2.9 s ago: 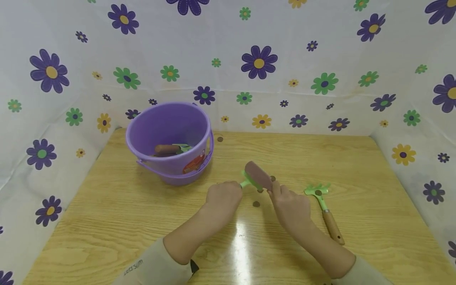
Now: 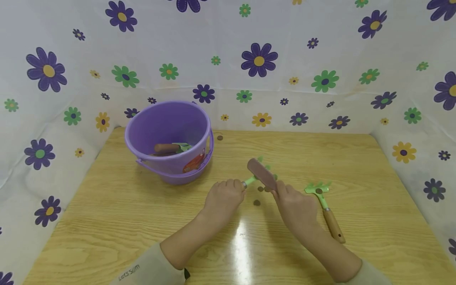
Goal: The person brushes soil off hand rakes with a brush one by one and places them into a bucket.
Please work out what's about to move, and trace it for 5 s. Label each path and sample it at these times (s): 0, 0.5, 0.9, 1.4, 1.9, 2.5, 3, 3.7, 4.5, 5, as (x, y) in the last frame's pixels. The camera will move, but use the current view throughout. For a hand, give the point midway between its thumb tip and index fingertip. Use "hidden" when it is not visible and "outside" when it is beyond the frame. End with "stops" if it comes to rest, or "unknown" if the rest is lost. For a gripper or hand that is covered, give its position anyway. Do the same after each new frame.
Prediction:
green hand rake with wooden handle: (245, 184) (245, 187) (244, 190) (247, 185) (248, 186) (247, 186) (246, 187) (245, 189) (245, 191) (250, 199)
mauve scrub brush: (266, 178) (265, 181) (270, 172) (269, 173) (260, 186) (263, 182) (266, 181) (265, 183) (277, 171) (287, 166)
left hand: (232, 186) (228, 189) (226, 194) (233, 188) (235, 190) (234, 191) (233, 192) (230, 192) (231, 197) (243, 203)
right hand: (268, 185) (265, 185) (269, 179) (264, 186) (258, 196) (260, 194) (264, 195) (265, 189) (277, 183) (282, 178)

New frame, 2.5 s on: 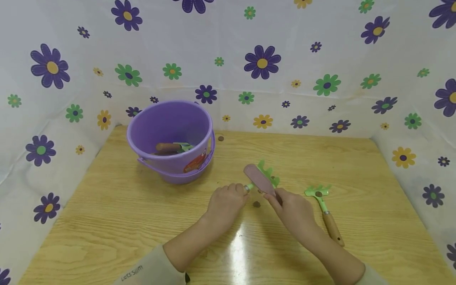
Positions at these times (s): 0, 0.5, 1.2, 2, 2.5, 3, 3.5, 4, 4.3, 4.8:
green hand rake with wooden handle: (248, 188) (247, 188) (246, 190) (246, 192) (250, 201) (250, 191) (248, 191) (249, 192) (250, 193) (252, 194)
mauve scrub brush: (264, 184) (267, 183) (266, 184) (278, 173) (288, 167) (275, 177) (265, 185) (266, 184) (267, 180) (274, 173)
left hand: (235, 192) (233, 193) (231, 193) (232, 197) (244, 204) (244, 191) (242, 190) (242, 190) (242, 191) (244, 193)
right hand: (261, 195) (264, 196) (266, 191) (278, 185) (284, 180) (276, 185) (267, 190) (267, 190) (268, 187) (274, 181)

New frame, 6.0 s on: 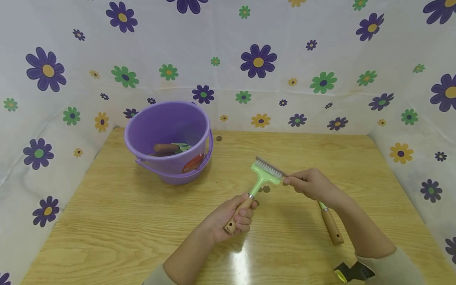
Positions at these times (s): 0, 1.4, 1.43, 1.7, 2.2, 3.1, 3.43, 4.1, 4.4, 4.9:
mauve scrub brush: (275, 170) (283, 166) (283, 165) (284, 163) (272, 174) (262, 185) (264, 182) (271, 175) (274, 171) (278, 171)
right hand: (273, 181) (280, 174) (280, 174) (279, 174) (275, 186) (265, 192) (267, 190) (274, 183) (276, 181) (279, 184)

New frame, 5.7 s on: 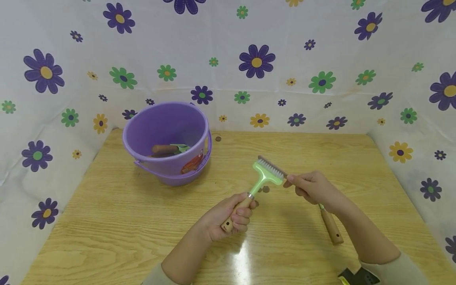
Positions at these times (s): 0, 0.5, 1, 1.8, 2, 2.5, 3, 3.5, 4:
mauve scrub brush: (276, 171) (277, 173) (279, 174) (283, 165) (279, 169) (265, 181) (264, 184) (268, 179) (272, 173)
right hand: (276, 180) (276, 182) (277, 182) (280, 174) (276, 179) (268, 189) (268, 192) (271, 186) (274, 183)

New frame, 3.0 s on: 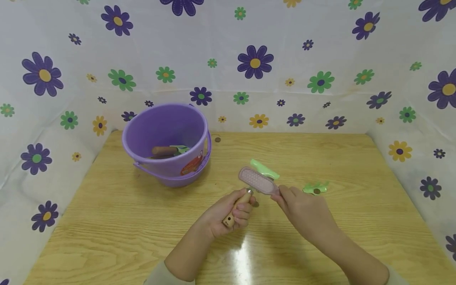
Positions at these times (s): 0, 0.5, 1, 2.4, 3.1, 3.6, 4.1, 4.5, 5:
mauve scrub brush: (264, 184) (267, 179) (271, 174) (276, 172) (283, 169) (285, 165) (272, 172) (264, 183) (262, 185)
right hand: (267, 193) (270, 186) (274, 183) (275, 183) (279, 179) (280, 175) (272, 187) (266, 194) (265, 192)

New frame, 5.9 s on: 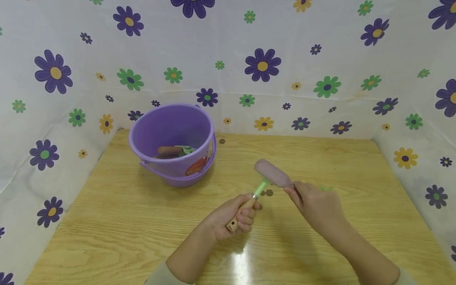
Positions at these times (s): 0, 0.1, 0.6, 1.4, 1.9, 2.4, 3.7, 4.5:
green hand rake with wooden handle: (254, 197) (255, 198) (255, 199) (253, 205) (244, 201) (226, 199) (180, 156) (171, 134)
mauve scrub brush: (279, 177) (282, 176) (284, 175) (282, 184) (279, 192) (287, 195) (305, 189) (312, 187)
left hand: (246, 196) (247, 197) (246, 199) (244, 204) (236, 201) (219, 198) (179, 161) (162, 139)
right hand: (281, 187) (282, 187) (281, 185) (281, 193) (278, 197) (284, 204) (300, 195) (309, 197)

